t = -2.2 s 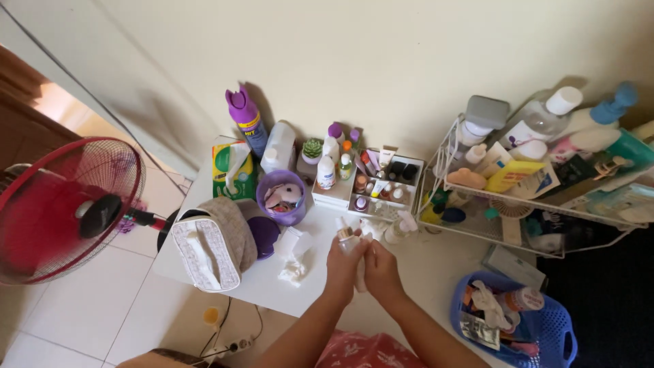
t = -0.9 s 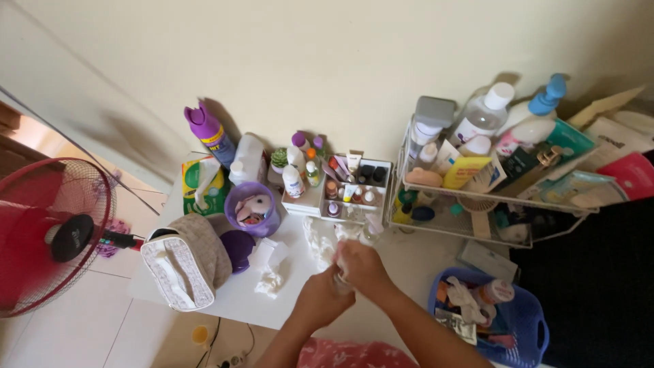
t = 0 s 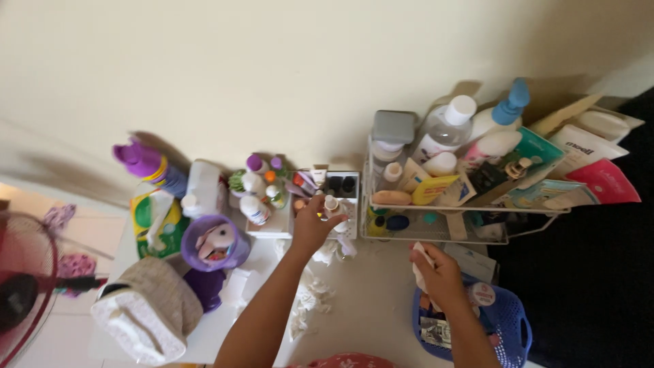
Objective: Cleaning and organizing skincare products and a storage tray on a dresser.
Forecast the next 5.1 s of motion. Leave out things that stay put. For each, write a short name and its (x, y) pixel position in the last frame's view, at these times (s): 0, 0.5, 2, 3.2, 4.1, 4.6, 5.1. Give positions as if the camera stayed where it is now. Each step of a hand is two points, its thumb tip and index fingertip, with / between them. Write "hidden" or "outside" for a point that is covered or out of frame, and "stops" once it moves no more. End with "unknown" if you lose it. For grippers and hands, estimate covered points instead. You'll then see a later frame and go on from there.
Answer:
small clear bottle with cream cap: (332, 209) (336, 226) (350, 230) stops
white cleaning wipe: (421, 264) (449, 221) (278, 272) (231, 183) (277, 300) (327, 268) (273, 330)
cream handheld mini fan: (455, 218) hidden (206, 302) (170, 284) (233, 327) hidden hidden
white plastic jug with red label: (205, 189) (205, 189) (205, 189) (208, 200) (276, 316) (267, 343) (262, 321)
left hand: (346, 218)/(329, 200) (340, 239)/(339, 216) (179, 294)/(206, 273) (157, 272)/(183, 262) (258, 337)/(225, 288) outside/(234, 328) (281, 349)/(227, 333)
right hand: (415, 254)/(412, 246) (441, 228)/(465, 214) (271, 270)/(265, 264) (211, 191)/(219, 179) (272, 334)/(276, 307) (329, 271)/(323, 251) (290, 326)/(268, 318)

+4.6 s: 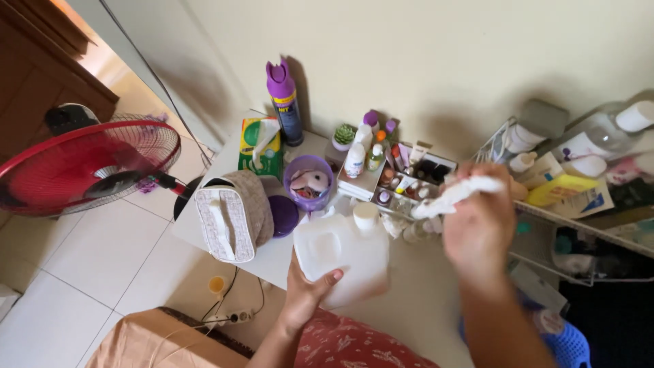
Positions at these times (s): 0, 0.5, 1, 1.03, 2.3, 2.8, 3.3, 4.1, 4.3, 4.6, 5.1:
white cleaning wipe: (456, 195) (387, 231) (409, 228) (394, 229) (423, 282) (425, 248) (440, 184) (457, 151) (437, 177) (459, 173) (452, 197)
white plastic jug with red label: (343, 258) (355, 235) (359, 228) (360, 227) (357, 277) (372, 257) (409, 174) (444, 165) (435, 146) (429, 159) (421, 163)
left hand: (344, 272)/(319, 235) (368, 260)/(325, 230) (367, 252)/(330, 225) (367, 253)/(330, 225) (322, 264)/(349, 231) (332, 255)/(358, 218) (454, 243)/(375, 171) (437, 213)/(414, 142) (439, 194)/(399, 136) (424, 202)/(390, 145) (414, 203)/(380, 149)
right hand: (458, 198)/(457, 180) (398, 235)/(391, 217) (426, 223)/(422, 207) (419, 226)/(415, 210) (405, 293)/(414, 278) (416, 258)/(410, 246) (389, 219)/(447, 197) (466, 174)/(468, 144) (435, 192)/(443, 162) (463, 196)/(470, 157) (448, 213)/(446, 181)

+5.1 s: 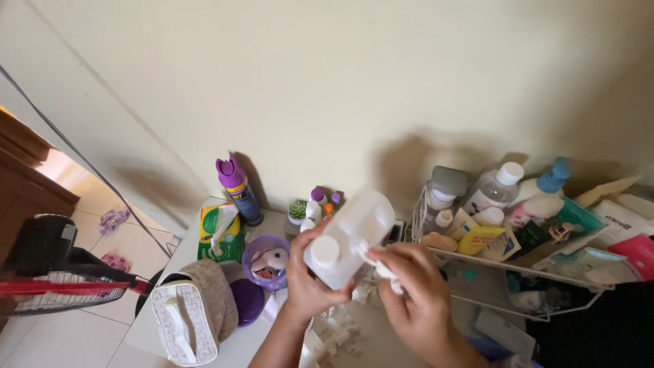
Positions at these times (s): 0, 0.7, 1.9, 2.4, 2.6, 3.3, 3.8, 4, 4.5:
white cleaning wipe: (379, 267) (392, 295) (364, 243) (351, 264) (331, 255) (345, 281) (355, 300) (364, 301) (461, 282)
white plastic jug with red label: (350, 238) (353, 258) (330, 240) (334, 252) (335, 259) (328, 285) (330, 294) (336, 284) (379, 280)
left hand: (357, 273)/(318, 226) (345, 304)/(315, 250) (333, 272)/(298, 231) (314, 272)/(290, 240) (323, 282)/(297, 248) (328, 316)/(302, 266) (330, 318)/(307, 267) (325, 299)/(307, 258) (362, 298)/(330, 261)
right hand: (380, 282)/(369, 254) (402, 298)/(385, 274) (362, 258)/(356, 229) (341, 295)/(340, 267) (335, 296)/(333, 265) (325, 291)/(344, 240) (342, 286)/(348, 270) (354, 322)/(359, 309) (444, 314)/(449, 276)

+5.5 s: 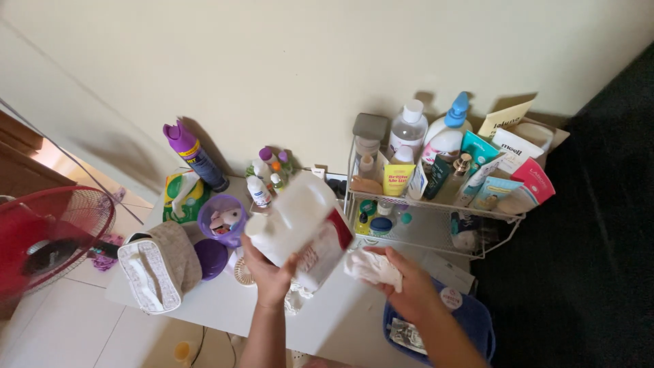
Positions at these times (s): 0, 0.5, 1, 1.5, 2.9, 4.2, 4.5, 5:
white cleaning wipe: (372, 268) (434, 240) (493, 246) (493, 247) hidden (395, 267) (340, 260) (257, 272)
cream handheld mini fan: (246, 272) (246, 272) (246, 272) (246, 272) (246, 272) (250, 266) (249, 275) (248, 226)
white plastic jug with red label: (301, 229) (406, 263) (445, 248) (451, 245) (450, 237) hidden hidden hidden
left hand: (293, 248)/(256, 222) (397, 303)/(395, 257) (424, 263)/(405, 240) (432, 256)/(414, 237) (430, 230)/(430, 231) (275, 275)/(253, 272) (276, 285)/(253, 293) (253, 252)/(270, 244)
right hand: (395, 247)/(365, 253) (437, 269)/(425, 254) (477, 261)/(479, 251) (469, 258)/(481, 252) (459, 231)/(468, 232) (389, 245)/(390, 241) (344, 268)/(344, 246) (259, 276)/(254, 264)

